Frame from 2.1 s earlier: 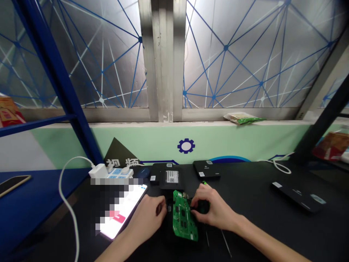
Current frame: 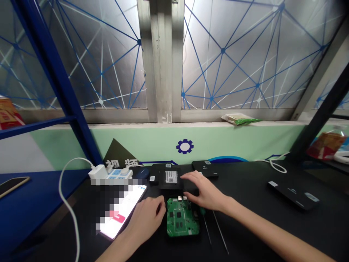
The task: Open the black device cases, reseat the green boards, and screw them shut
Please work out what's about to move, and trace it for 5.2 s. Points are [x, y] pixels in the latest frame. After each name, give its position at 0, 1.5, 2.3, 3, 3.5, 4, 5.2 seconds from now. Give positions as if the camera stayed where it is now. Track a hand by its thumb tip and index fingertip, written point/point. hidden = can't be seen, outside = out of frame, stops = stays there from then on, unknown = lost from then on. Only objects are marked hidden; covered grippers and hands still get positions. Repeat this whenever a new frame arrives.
black device case cover with white label: [172, 180] [177, 183] [183, 213] [183, 214] stops
right hand: [187, 194]/[181, 179] [180, 202]/[174, 172] [192, 243]/[179, 202] [191, 246]/[178, 204] [191, 245]/[178, 205] [189, 246]/[178, 204] [184, 235]/[175, 209]

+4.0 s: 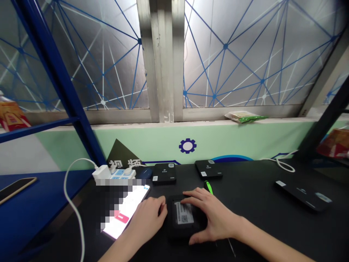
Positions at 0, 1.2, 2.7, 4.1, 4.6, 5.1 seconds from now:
bright green and black screwdriver: [211, 191] [211, 191] [211, 191] [220, 181] [218, 174] [206, 179]
left hand: [163, 205]/[161, 215] [163, 205]/[161, 214] [167, 201]/[160, 213] [170, 213]/[167, 209] [171, 198]/[175, 200] [174, 195]/[177, 200]
right hand: [194, 248]/[182, 204] [189, 236]/[178, 209] [197, 224]/[191, 212] [213, 170]/[217, 182] [216, 172]/[211, 173] [204, 180]/[199, 177]

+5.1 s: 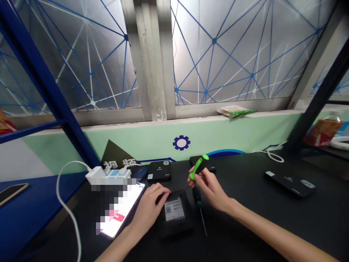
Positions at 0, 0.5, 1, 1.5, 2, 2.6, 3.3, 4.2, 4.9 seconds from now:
bright green and black screwdriver: [193, 175] [187, 180] [187, 180] [188, 180] [190, 180] [188, 179] stops
left hand: [168, 193]/[171, 197] [163, 193]/[162, 198] [170, 193]/[166, 196] [170, 193]/[168, 198] stops
right hand: [195, 176]/[191, 174] [187, 182]/[186, 186] [187, 189]/[183, 194] [184, 189]/[184, 194] [187, 189]/[180, 188] [183, 190]/[182, 192] stops

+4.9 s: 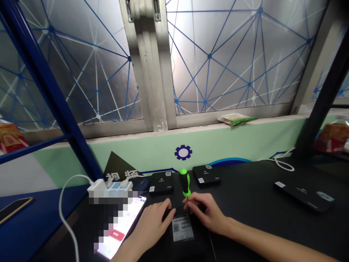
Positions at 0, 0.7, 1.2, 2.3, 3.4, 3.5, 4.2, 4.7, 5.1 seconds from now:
bright green and black screwdriver: [187, 194] [189, 194] [189, 194] [190, 195] [189, 193] [188, 195] [188, 193] [196, 187] [195, 185]
left hand: [174, 208]/[171, 214] [174, 208]/[171, 213] [173, 208]/[171, 215] [175, 210]/[171, 214] [175, 211]/[171, 213] [175, 211]/[171, 213] [175, 211]/[171, 214] [172, 216]/[164, 221] [165, 217]/[154, 226]
right hand: [188, 204]/[185, 206] [188, 204]/[185, 209] [185, 204]/[189, 209] [189, 204]/[187, 209] [187, 205]/[188, 208] [186, 206]/[189, 207] [187, 205]/[187, 207] [192, 200]/[192, 199] [192, 199]/[191, 198]

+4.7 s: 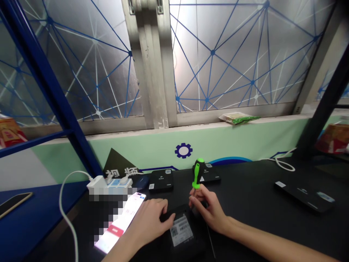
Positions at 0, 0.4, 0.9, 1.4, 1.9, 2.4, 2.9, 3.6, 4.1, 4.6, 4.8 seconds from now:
black device case cover with white label: [182, 231] [179, 223] [181, 221] stops
bright green and black screwdriver: [196, 186] [196, 184] [196, 185] [191, 186] [190, 188] stops
left hand: [172, 214]/[163, 218] [164, 215]/[154, 224] [172, 207]/[170, 200] [173, 209]/[171, 205] stops
right hand: [192, 198]/[192, 198] [192, 197]/[191, 197] [192, 196]/[190, 195] [188, 197]/[187, 197] [189, 196]/[187, 200] [190, 198]/[187, 203] [189, 199]/[186, 203] [187, 199]/[188, 202] [189, 198]/[186, 201] [190, 197]/[185, 202] [189, 198]/[187, 204]

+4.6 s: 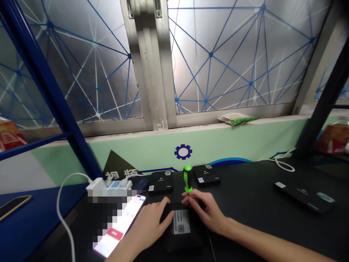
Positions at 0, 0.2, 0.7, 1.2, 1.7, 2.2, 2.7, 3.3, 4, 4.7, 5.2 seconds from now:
black device case cover with white label: [182, 224] [181, 223] [182, 225] [182, 224] [182, 224] [181, 224] [182, 224] [181, 224] [182, 224] [179, 219] [178, 214]
bright green and black screwdriver: [189, 190] [188, 191] [188, 191] [188, 190] [190, 190] [190, 191] [189, 191] [189, 190] [188, 191] [198, 179] [197, 181]
left hand: [173, 211]/[170, 206] [173, 211]/[170, 207] [172, 212]/[170, 206] [172, 211]/[170, 206] [173, 211]/[170, 206] [173, 211]/[171, 206] [173, 211]/[170, 206] [173, 211]/[171, 206] [173, 212]/[170, 206] [165, 207]/[158, 214] [168, 206]/[166, 202]
right hand: [190, 198]/[185, 204] [189, 199]/[186, 206] [189, 200]/[186, 204] [187, 201]/[187, 203] [188, 200]/[186, 202] [188, 200]/[186, 201] [187, 201]/[187, 202] [187, 200]/[188, 203] [187, 200]/[187, 202] [192, 191]/[191, 193] [191, 192]/[190, 193]

